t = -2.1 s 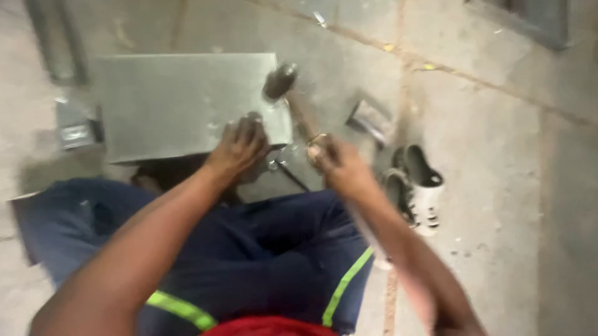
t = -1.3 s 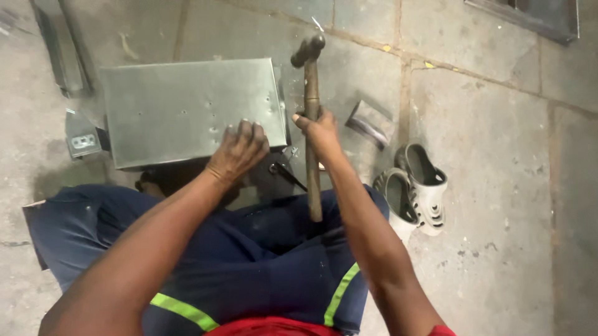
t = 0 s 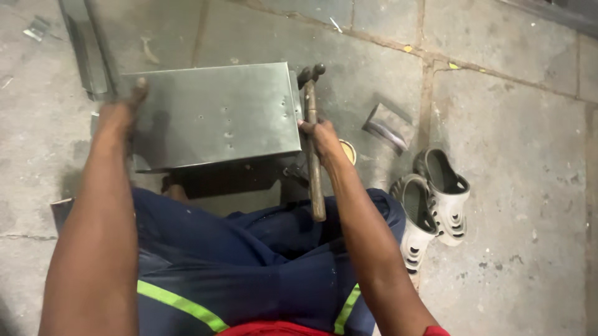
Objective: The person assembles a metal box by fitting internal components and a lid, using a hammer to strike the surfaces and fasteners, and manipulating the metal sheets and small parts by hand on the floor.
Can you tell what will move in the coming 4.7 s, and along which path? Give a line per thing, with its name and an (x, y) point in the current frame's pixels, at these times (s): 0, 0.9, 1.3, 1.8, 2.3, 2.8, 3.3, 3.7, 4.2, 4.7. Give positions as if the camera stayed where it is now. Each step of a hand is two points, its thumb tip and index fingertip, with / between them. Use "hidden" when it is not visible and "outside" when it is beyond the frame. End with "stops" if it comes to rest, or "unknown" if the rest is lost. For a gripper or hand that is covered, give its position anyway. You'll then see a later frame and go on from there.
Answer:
ball-peen hammer with wooden handle: (313, 138) (351, 132) (334, 142) (321, 156) (332, 147) (315, 154) (330, 154) (328, 156) (326, 155) (325, 149)
sheet metal box with lock: (213, 117) (210, 115) (216, 118) (217, 122) (215, 121) (213, 125) (215, 123) (214, 110) (214, 112) (211, 105)
left hand: (149, 83)/(106, 90) (165, 91)/(136, 112) (170, 92)/(131, 112) (171, 95)/(131, 117) (166, 93)/(121, 112) (168, 98)/(129, 107) (165, 96)/(123, 116) (167, 94)/(129, 115) (165, 97)/(126, 115) (162, 90)/(124, 111)
right hand: (299, 122)/(300, 126) (335, 145)/(346, 133) (322, 154)/(329, 134) (312, 162)/(324, 135) (319, 163)/(324, 144) (313, 161)/(318, 131) (323, 171)/(328, 152) (318, 155)/(327, 136) (311, 164)/(321, 155) (314, 153)/(323, 138)

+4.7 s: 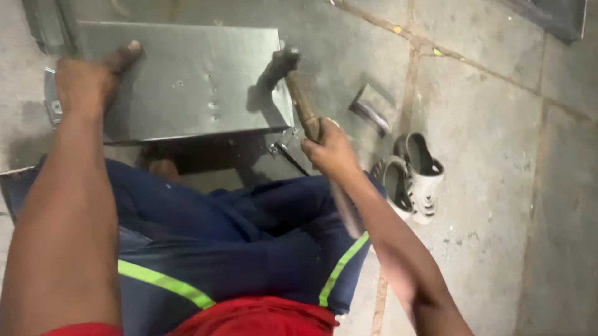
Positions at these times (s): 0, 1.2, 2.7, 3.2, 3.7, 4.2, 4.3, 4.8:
ball-peen hammer with wooden handle: (315, 133) (311, 154) (408, 209) (393, 194) (437, 226) stops
sheet metal box with lock: (189, 82) (185, 95) (192, 101) (187, 102) (192, 109) (201, 120) (202, 123) (221, 122)
left hand: (135, 60)/(85, 81) (134, 66)/(80, 92) (141, 70)/(90, 96) (137, 72)/(86, 97) (139, 76)/(91, 93) (135, 80)/(120, 90) (132, 83)/(119, 89) (114, 95)/(103, 77)
right hand: (305, 137)/(314, 123) (303, 162)/(314, 153) (401, 203)/(405, 205) (368, 155)/(370, 156) (288, 104)/(290, 107) (317, 118)/(311, 118) (326, 122)/(314, 120) (375, 137)/(367, 126)

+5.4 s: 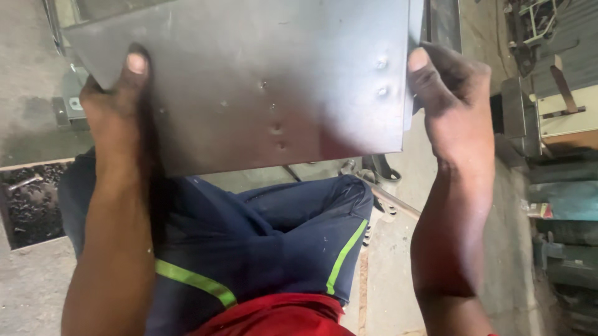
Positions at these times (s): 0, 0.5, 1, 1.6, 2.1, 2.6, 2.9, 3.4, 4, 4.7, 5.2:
sheet metal box with lock: (257, 84) (254, 82) (255, 84) (257, 92) (264, 141) (255, 144) (256, 143) (240, 188) (242, 202) (245, 236) (252, 256)
left hand: (140, 60)/(131, 50) (139, 67)/(118, 47) (144, 73)/(119, 41) (157, 72)/(134, 51) (215, 95)/(170, 87) (207, 95)/(175, 84) (206, 96)/(175, 91) (106, 133)/(101, 135) (134, 157)/(127, 142) (171, 191)/(172, 156) (168, 226)/(157, 195)
right hand: (411, 52)/(397, 55) (391, 68)/(396, 82) (376, 110)/(397, 82) (376, 135)/(391, 99) (373, 148)/(360, 174) (358, 165)/(355, 176) (337, 188)/(341, 172) (376, 216)/(387, 201) (385, 219)/(396, 214) (335, 236)/(343, 209) (270, 254)/(293, 219)

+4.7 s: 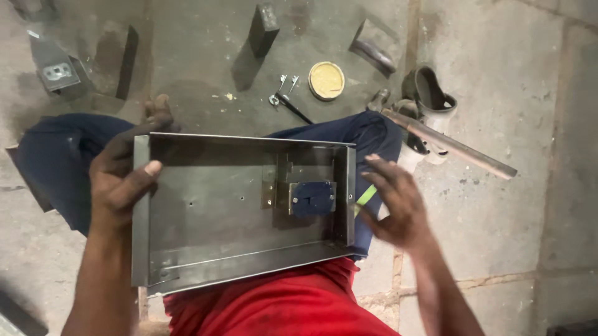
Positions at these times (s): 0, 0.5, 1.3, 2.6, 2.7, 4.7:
sheet metal box with lock: (245, 207) (255, 226) (256, 225) (249, 214) (246, 214) (239, 231)
left hand: (154, 166)/(153, 125) (164, 199)/(144, 170) (168, 200)/(148, 176) (58, 193)/(41, 182) (59, 187)/(48, 179) outside/(4, 244)
right hand: (355, 201)/(365, 172) (279, 220)/(304, 184) (286, 220)/(304, 187) (274, 221)/(289, 184) (273, 221)/(289, 185) (271, 226)/(288, 190)

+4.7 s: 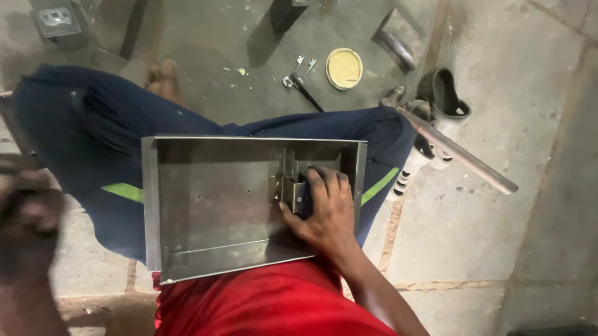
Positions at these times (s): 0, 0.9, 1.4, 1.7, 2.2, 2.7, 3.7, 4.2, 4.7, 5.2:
left hand: (2, 195)/(15, 185) (278, 184)/(274, 177) (281, 187)/(279, 180) (281, 185)/(271, 168) (281, 186)/(269, 173) (279, 188)/(266, 178) (278, 186)/(266, 166) (233, 213)/(248, 195) (272, 201)/(271, 196) (271, 198)/(268, 189)

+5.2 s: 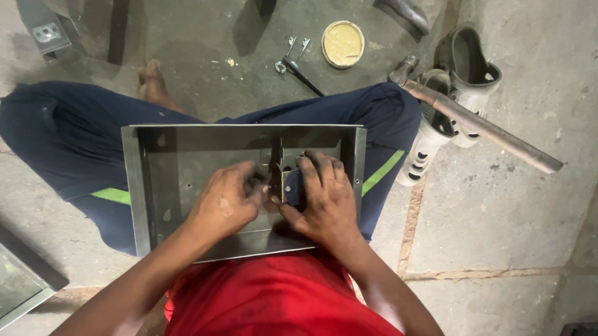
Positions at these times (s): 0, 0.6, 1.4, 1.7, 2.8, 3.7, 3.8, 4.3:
sheet metal box with lock: (243, 190) (243, 191) (244, 190) (244, 190) (247, 193) (246, 195) (247, 198) (259, 218)
left hand: (259, 190)/(257, 180) (265, 191)/(268, 178) (266, 187)/(254, 169) (269, 189)/(257, 168) (262, 187)/(252, 170) (261, 196)/(266, 166) (258, 201)/(267, 178) (260, 226)/(258, 212)
right hand: (279, 202)/(303, 157) (283, 199)/(302, 158) (285, 202)/(302, 158) (285, 200)/(301, 159) (294, 212)/(321, 163) (381, 184)/(363, 173) (404, 178)/(366, 173) (391, 137)/(349, 137)

